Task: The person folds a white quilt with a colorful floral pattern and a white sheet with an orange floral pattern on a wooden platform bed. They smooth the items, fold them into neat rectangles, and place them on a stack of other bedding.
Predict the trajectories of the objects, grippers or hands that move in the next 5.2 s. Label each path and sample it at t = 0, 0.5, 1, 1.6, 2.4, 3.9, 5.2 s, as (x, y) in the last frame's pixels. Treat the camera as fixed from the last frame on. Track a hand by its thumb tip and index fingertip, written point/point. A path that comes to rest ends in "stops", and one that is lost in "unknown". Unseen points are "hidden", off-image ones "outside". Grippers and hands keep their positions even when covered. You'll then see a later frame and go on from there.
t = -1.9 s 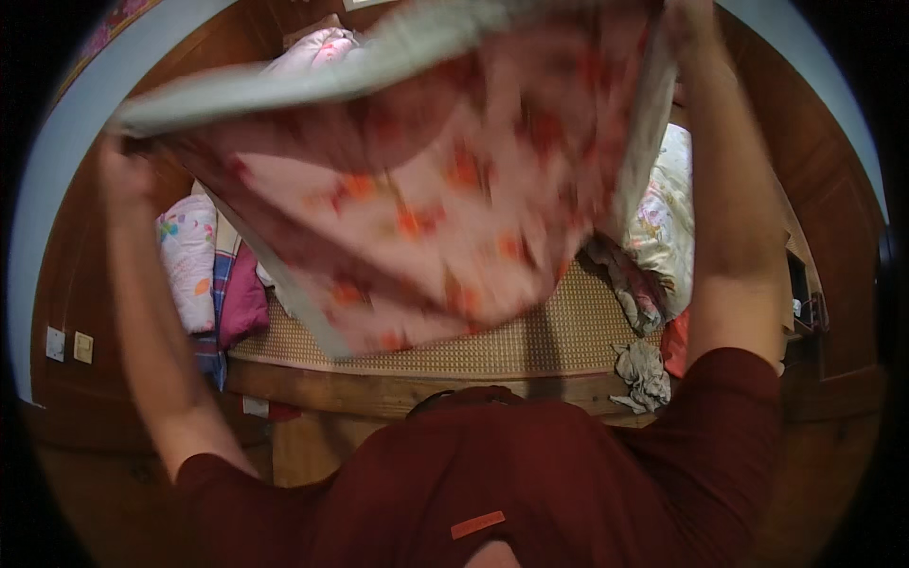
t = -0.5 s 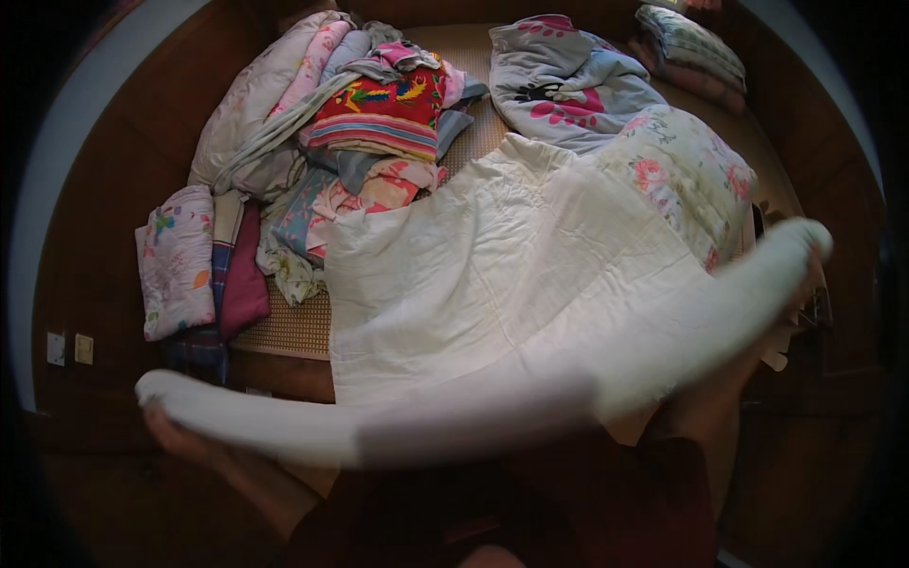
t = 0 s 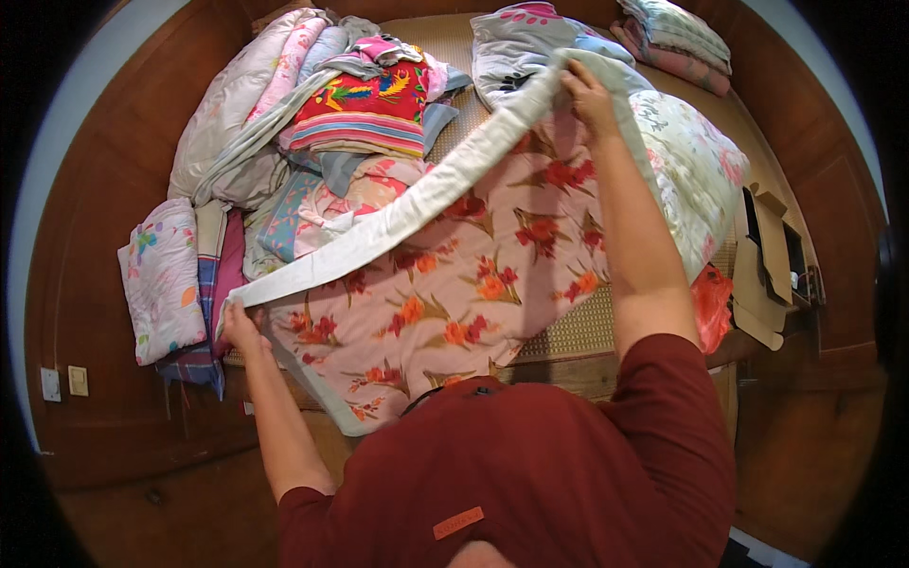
white sheet with orange flowers: (447, 263) (447, 280) (447, 276) (461, 221) (484, 287) (459, 315) (468, 278)
left hand: (238, 298)/(237, 295) (366, 435)/(367, 437) (374, 418)/(377, 421) (158, 289)/(170, 277) (310, 363)/(318, 359) (294, 421)/(299, 427) (320, 235)/(321, 228)
right hand: (562, 72)/(566, 62) (620, 270)/(628, 268) (607, 268)/(620, 274) (659, 79)/(650, 79) (694, 279)/(685, 275) (632, 396)/(634, 400) (593, 244)/(597, 229)

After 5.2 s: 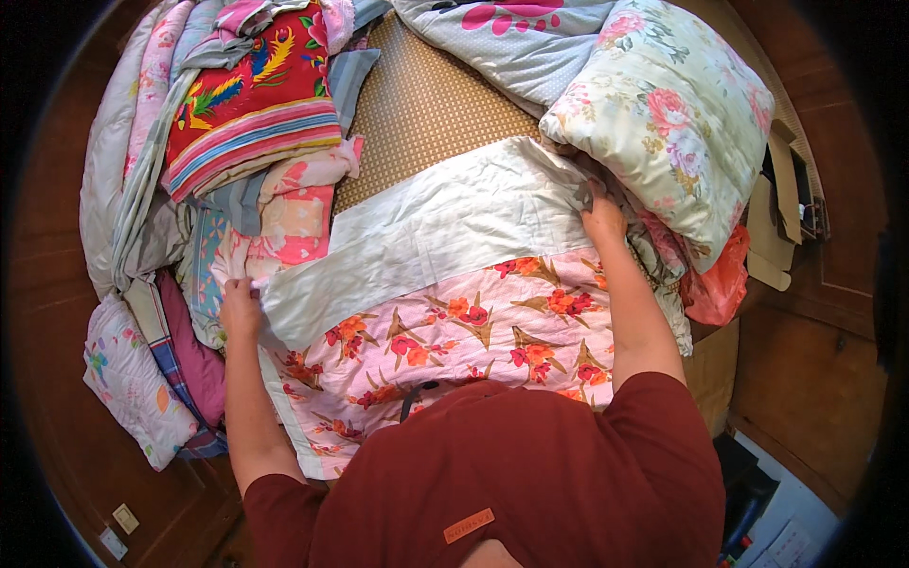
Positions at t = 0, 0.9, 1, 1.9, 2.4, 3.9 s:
white sheet with orange flowers: (440, 298) (426, 305) (424, 307) (396, 321) (405, 317) (414, 290)
left hand: (250, 292)/(247, 280) (282, 324)/(263, 291) (281, 326)/(263, 294) (172, 351)/(170, 354) (290, 350)/(268, 324) (340, 431)/(333, 431)
right hand: (589, 208)/(592, 186) (537, 214)/(528, 198) (536, 210)/(528, 193) (604, 158)/(605, 155) (617, 210)/(614, 189) (617, 340)/(632, 319)

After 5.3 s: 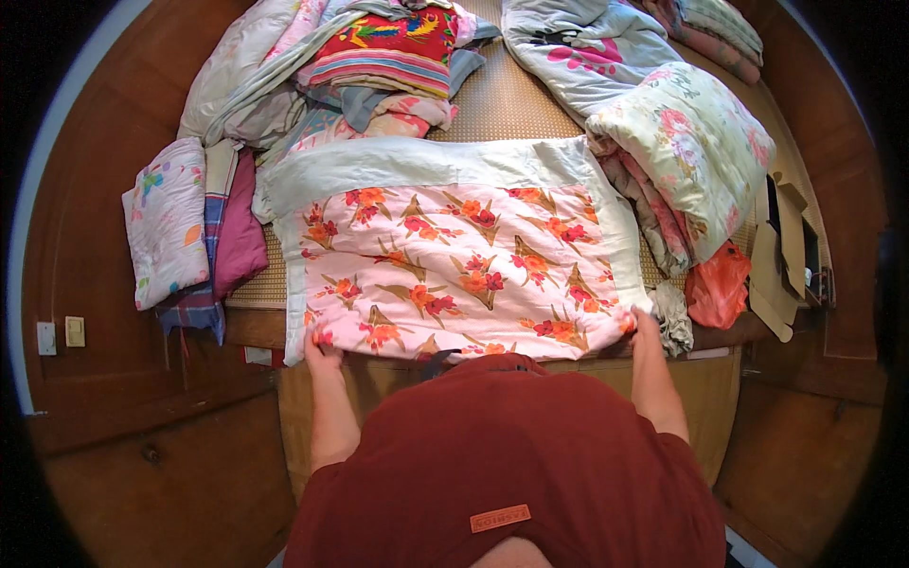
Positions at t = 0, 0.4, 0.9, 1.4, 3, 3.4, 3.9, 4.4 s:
white sheet with orange flowers: (454, 248) (406, 164) (454, 244) (430, 244) (372, 278) (351, 274) (343, 267) (356, 273)
left hand: (308, 324)/(318, 323) (130, 228)/(138, 195) (290, 336)/(295, 332) (271, 294)/(276, 295) (312, 362)/(316, 354) (312, 370)/(318, 358) (321, 347)/(337, 342) (307, 368)/(315, 360)
right hand: (631, 305)/(628, 306) (758, 119)/(737, 100) (656, 298)/(646, 296) (627, 210)/(623, 210) (368, 206)/(370, 200) (327, 388)/(309, 355) (347, 357)/(327, 317) (412, 339)/(406, 310)

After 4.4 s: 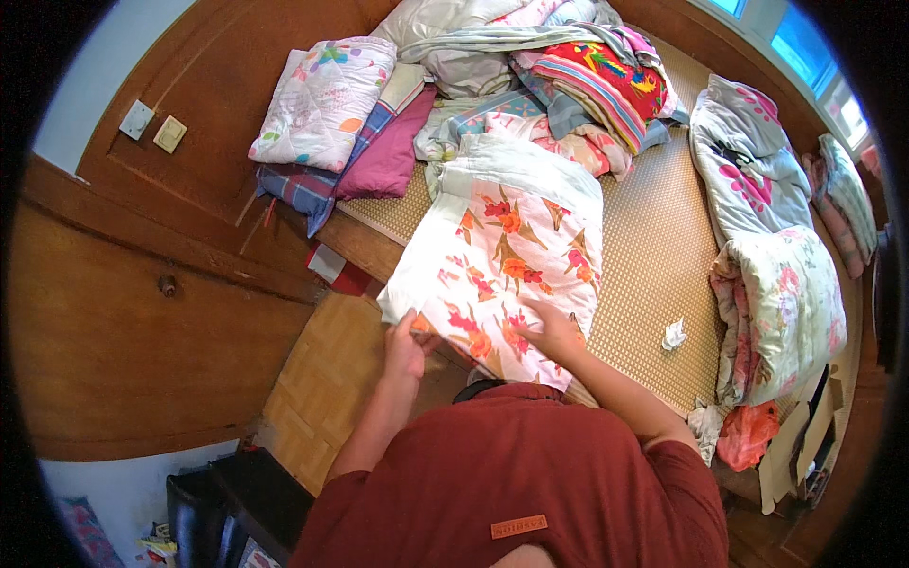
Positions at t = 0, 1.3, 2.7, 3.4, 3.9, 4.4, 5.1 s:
white sheet with orange flowers: (504, 256) (654, 261) (630, 273) (628, 280) (648, 293) (658, 245) (616, 288)
left hand: (412, 310)/(419, 307) (498, 287)/(511, 285) (565, 277)/(564, 271) (573, 311)/(557, 313) (646, 268)/(647, 261) (613, 230)/(616, 237) (546, 325)/(536, 317)
right hand: (519, 337)/(525, 310) (688, 378)/(688, 368) (684, 332)/(688, 331) (670, 350)/(668, 346) (654, 373)/(647, 365) (631, 346)/(624, 335) (629, 377)/(622, 381)

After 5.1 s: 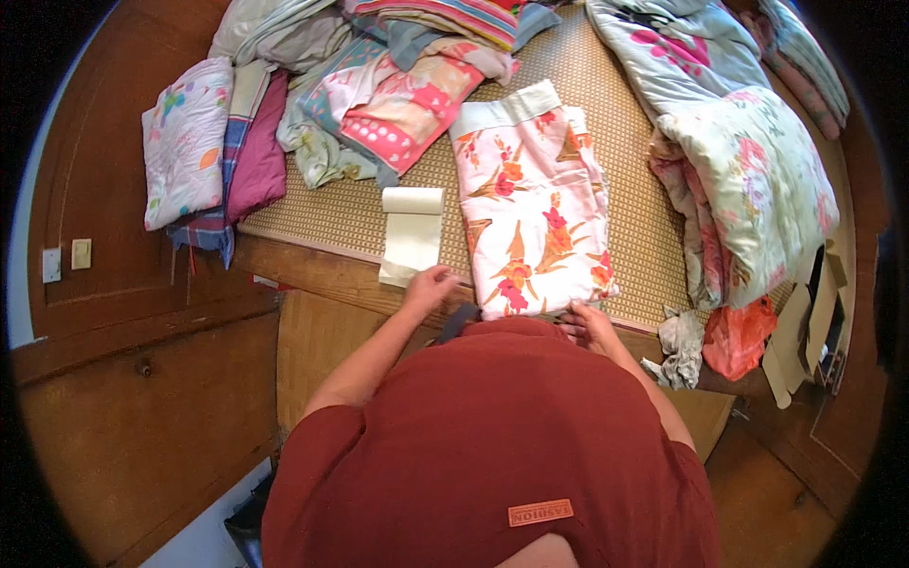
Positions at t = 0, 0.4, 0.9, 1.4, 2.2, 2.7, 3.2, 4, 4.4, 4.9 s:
white sheet with orange flowers: (534, 206) (534, 205) (532, 206) (535, 207) (538, 209) (545, 206) (543, 201) (501, 189) (497, 188) (489, 211)
roll of toilet paper: (412, 220) (423, 227) (414, 255) (442, 271) (362, 209) (400, 219) (315, 215) (269, 219) stops
left hand: (457, 276)/(448, 268) (422, 195)/(422, 177) (401, 238)/(411, 219) (428, 276)/(420, 249) (360, 220)/(337, 202) (411, 245)/(394, 226) (332, 220)/(316, 220) (266, 221)/(272, 237) (319, 231)/(322, 226) (399, 251)/(402, 249)
right hand: (575, 303)/(570, 308) (576, 295)/(573, 300) (575, 299)/(575, 303) (575, 299)/(577, 302) (574, 299)/(579, 302) (579, 298)/(581, 302) (574, 294)/(576, 296) (483, 276)/(488, 290) (496, 255)/(495, 262) (483, 313)/(482, 316)

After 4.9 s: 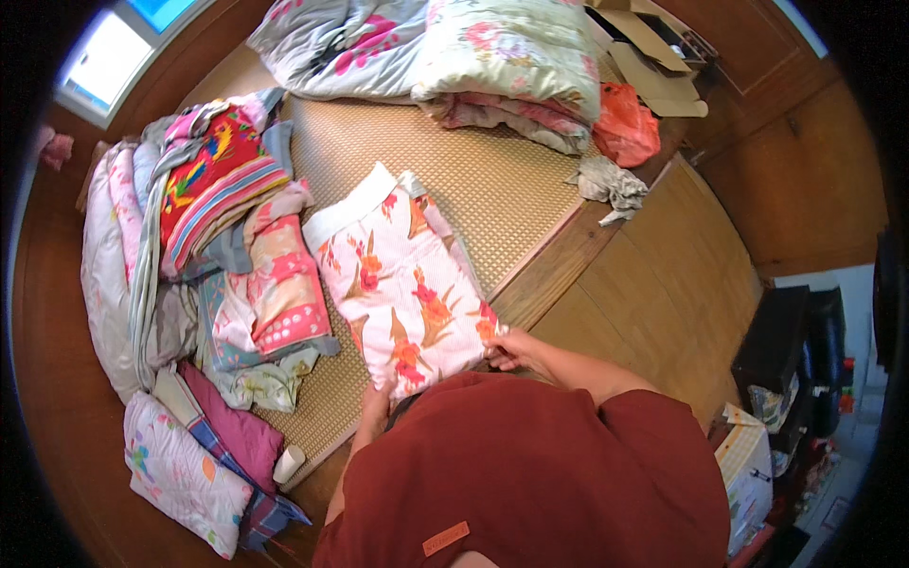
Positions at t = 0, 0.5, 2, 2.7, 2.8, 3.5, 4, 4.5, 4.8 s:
white sheet with orange flowers: (402, 284) (397, 280) (442, 254) (500, 199) stops
red plastic bag: (625, 125) (625, 125) (619, 117) (604, 62) (544, 111) (529, 192) (514, 188) (532, 169) (540, 159)
crumpled gray rag: (611, 186) (611, 186) (611, 186) (611, 186) (611, 186) (597, 189) (536, 105) (606, 124) (604, 63)
left hand: (388, 376)/(389, 373) (372, 381)/(367, 376) (487, 332)/(484, 334) (517, 153)/(505, 157) (532, 133)/(513, 128) (530, 223)/(525, 215) (469, 196)/(460, 198) (497, 165)/(484, 150) (525, 154)/(497, 135)
right hand: (481, 340)/(484, 343) (437, 319)/(433, 305) (626, 125)/(632, 110) (601, 92)/(593, 89) (570, 173)/(561, 166) (606, 208)/(593, 185) (549, 108)/(536, 105) (614, 114)/(595, 114) (612, 56)/(586, 51)

